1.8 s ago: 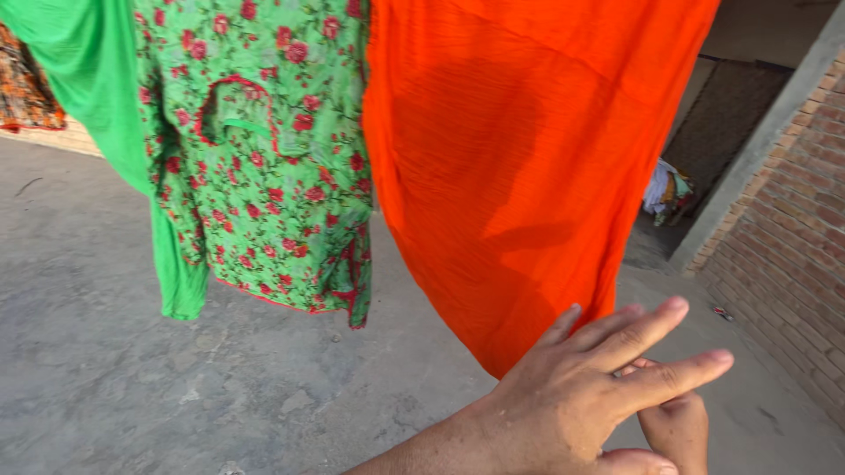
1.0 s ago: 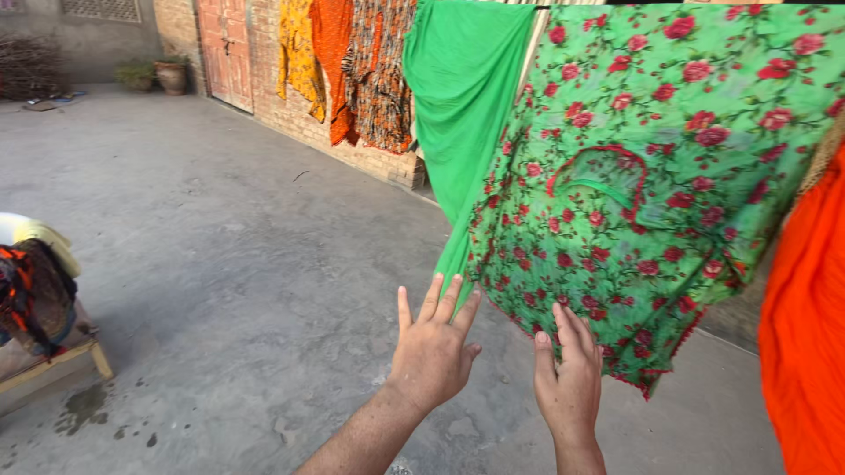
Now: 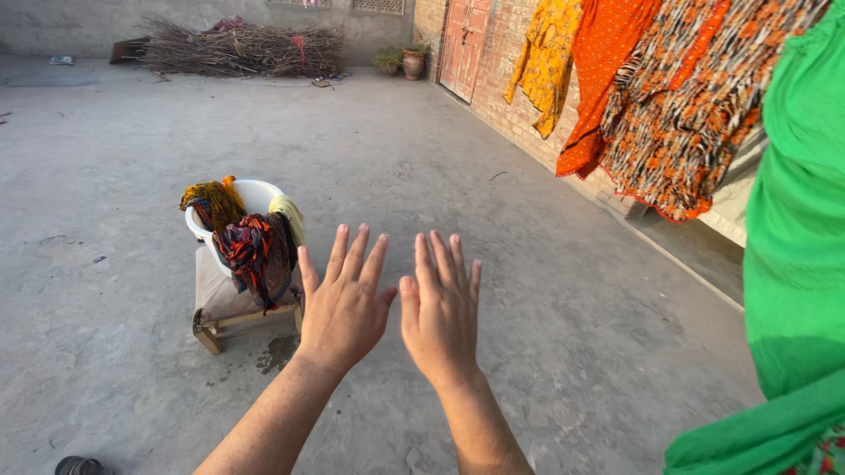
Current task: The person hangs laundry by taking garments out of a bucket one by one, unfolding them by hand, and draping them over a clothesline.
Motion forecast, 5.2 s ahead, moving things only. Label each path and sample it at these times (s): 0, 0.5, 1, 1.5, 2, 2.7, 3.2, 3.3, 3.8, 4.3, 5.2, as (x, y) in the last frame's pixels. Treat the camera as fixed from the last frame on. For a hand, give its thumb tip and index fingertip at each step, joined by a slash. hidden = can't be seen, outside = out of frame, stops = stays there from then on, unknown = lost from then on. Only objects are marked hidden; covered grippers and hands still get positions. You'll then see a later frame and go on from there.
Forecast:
dark brown tunic with orange and grey pattern: (247, 253) (247, 253) (247, 253) (247, 253) (247, 253) (270, 201) (283, 146) (284, 127) (285, 110) (322, 174) outside
left hand: (392, 289)/(380, 239) (273, 235)/(253, 194) (219, 193)/(212, 159) (247, 208)/(247, 183) (262, 236)/(259, 221) (267, 244)/(258, 227) (262, 163)/(254, 154) (262, 143)/(258, 132) (269, 94)/(275, 104) (278, 6)/(288, 24) (429, 207)/(427, 208)
right hand: (409, 281)/(424, 241) (286, 222)/(296, 193) (231, 180)/(239, 161) (258, 199)/(261, 184) (265, 221)/(265, 205) (271, 165)/(272, 153) (264, 98)/(270, 81) (266, 78)/(274, 59) (314, 31)/(335, 9) (418, 134)/(429, 131) outside

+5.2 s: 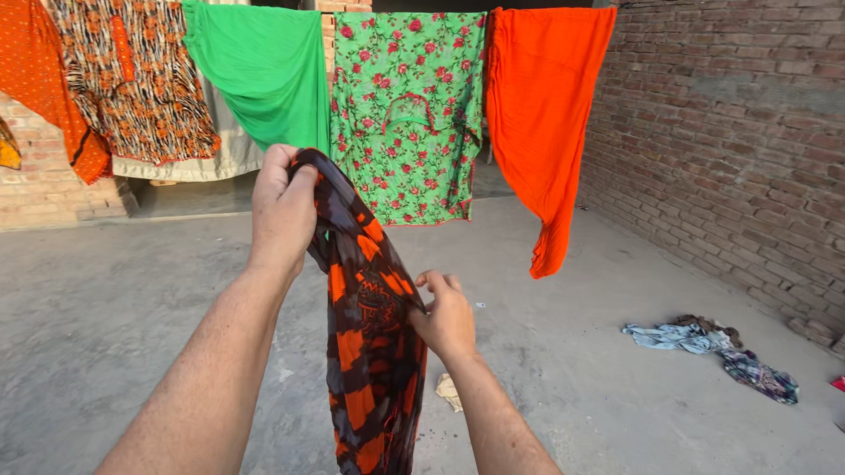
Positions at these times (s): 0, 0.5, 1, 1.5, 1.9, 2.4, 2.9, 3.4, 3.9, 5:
dark brown tunic with orange and grey pattern: (372, 323) (427, 351) (433, 325) (405, 309) (320, 330) (222, 334) (155, 347) (139, 279) (101, 246) outside
left hand: (310, 165)/(313, 164) (361, 277)/(345, 266) (379, 387)/(384, 399) (352, 333)/(380, 342) (184, 277)/(196, 278) (45, 248)/(60, 249) outside outside (83, 222)/(81, 206) outside
right hand: (417, 307)/(419, 285) (461, 249)/(444, 252) (454, 204)/(431, 216) (472, 179)/(448, 169) (478, 221)/(467, 214) (414, 241)/(409, 247) (346, 227)/(344, 232) (286, 178)/(286, 184) (65, 173)/(58, 179) (25, 171)/(36, 174)

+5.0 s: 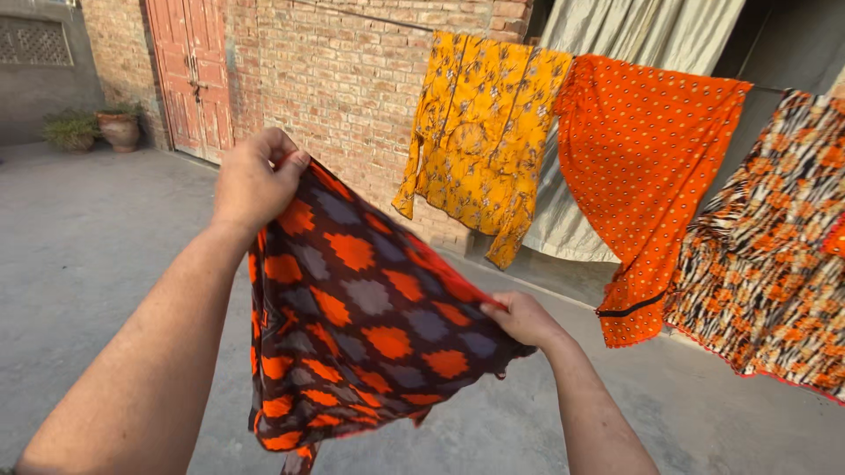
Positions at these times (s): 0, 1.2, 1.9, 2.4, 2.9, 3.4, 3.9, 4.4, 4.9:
dark brown tunic with orange and grey pattern: (357, 317) (349, 161) (383, 89) (388, 65) (357, 87) (368, 93) (387, 95) (373, 88) (366, 88)
left hand: (316, 169)/(305, 171) (317, 112)/(327, 117) (337, 28)/outside (351, 3)/outside (359, 11)/(365, 10) (363, 14)/(367, 15) (367, 25)/(375, 24) (373, 13)/(368, 16) (362, 12)/(363, 12)
right hand: (483, 309)/(487, 311) (485, 96)/(478, 87) (426, 9)/outside outside (432, 37)/(439, 34) (438, 66)/(444, 74) (518, 12)/(528, 22) (486, 41)/(497, 45) (495, 43)/(501, 44)

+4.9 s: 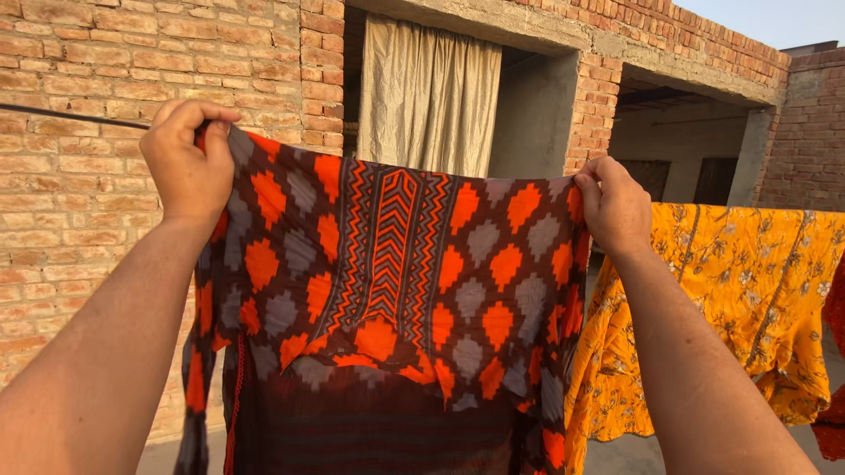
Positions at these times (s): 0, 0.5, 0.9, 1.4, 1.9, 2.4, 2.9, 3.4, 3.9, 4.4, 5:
dark brown tunic with orange and grey pattern: (385, 317) (383, 318) (377, 326) (383, 359) (387, 383) stops
left hand: (218, 123)/(228, 125) (165, 147)/(173, 143) (272, 206)/(244, 163) (223, 327)/(223, 289) (286, 451)/(243, 407) outside outside outside unknown
right hand: (579, 175)/(586, 176) (563, 190)/(567, 181) (561, 204)/(553, 168) (545, 302)/(548, 244) (507, 446)/(526, 391) outside outside outside unknown

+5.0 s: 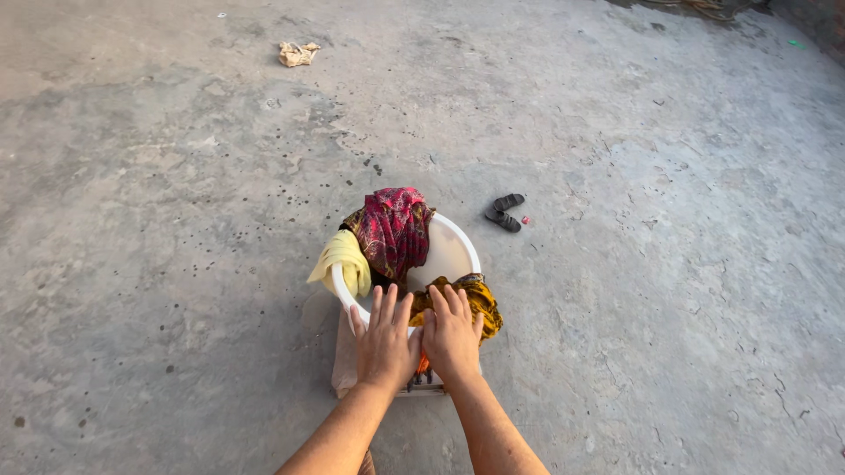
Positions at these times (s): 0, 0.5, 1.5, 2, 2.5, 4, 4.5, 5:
mustard trousers with black floral print: (469, 301) (448, 308) (450, 285) (354, 289) (262, 474) outside hidden hidden
left hand: (416, 324)/(407, 289) (429, 358)/(431, 327) (471, 315)/(447, 293) (321, 296)/(356, 255) outside unknown
right hand: (428, 308)/(434, 285) (464, 338)/(471, 289) (482, 255)/(475, 246) (434, 274)/(415, 261) (296, 325)/(281, 338) outside unknown

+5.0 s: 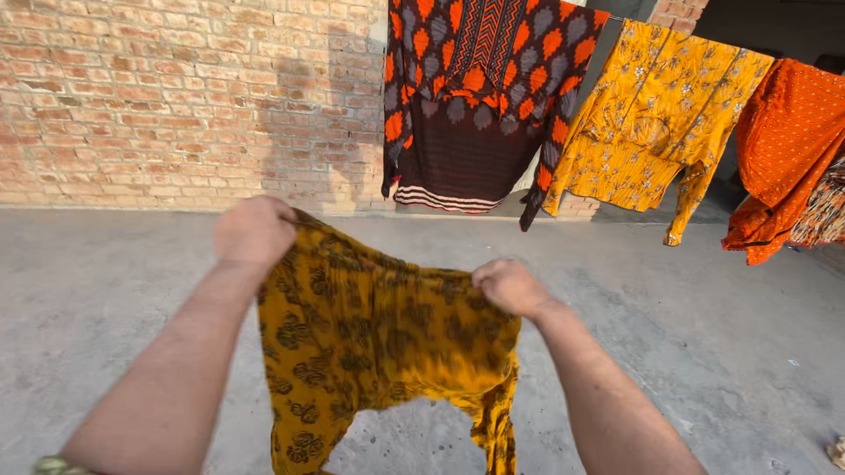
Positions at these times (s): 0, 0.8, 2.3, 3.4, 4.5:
mustard trousers with black floral print: (383, 336) (294, 227) (345, 97) (361, 3) (338, 52)
left hand: (283, 228)/(294, 220) (221, 87)/(216, 99) (305, 54)/(338, 61) outside outside
right hand: (492, 299)/(477, 306) (407, 155)/(398, 151) (404, 86)/(424, 47) outside outside

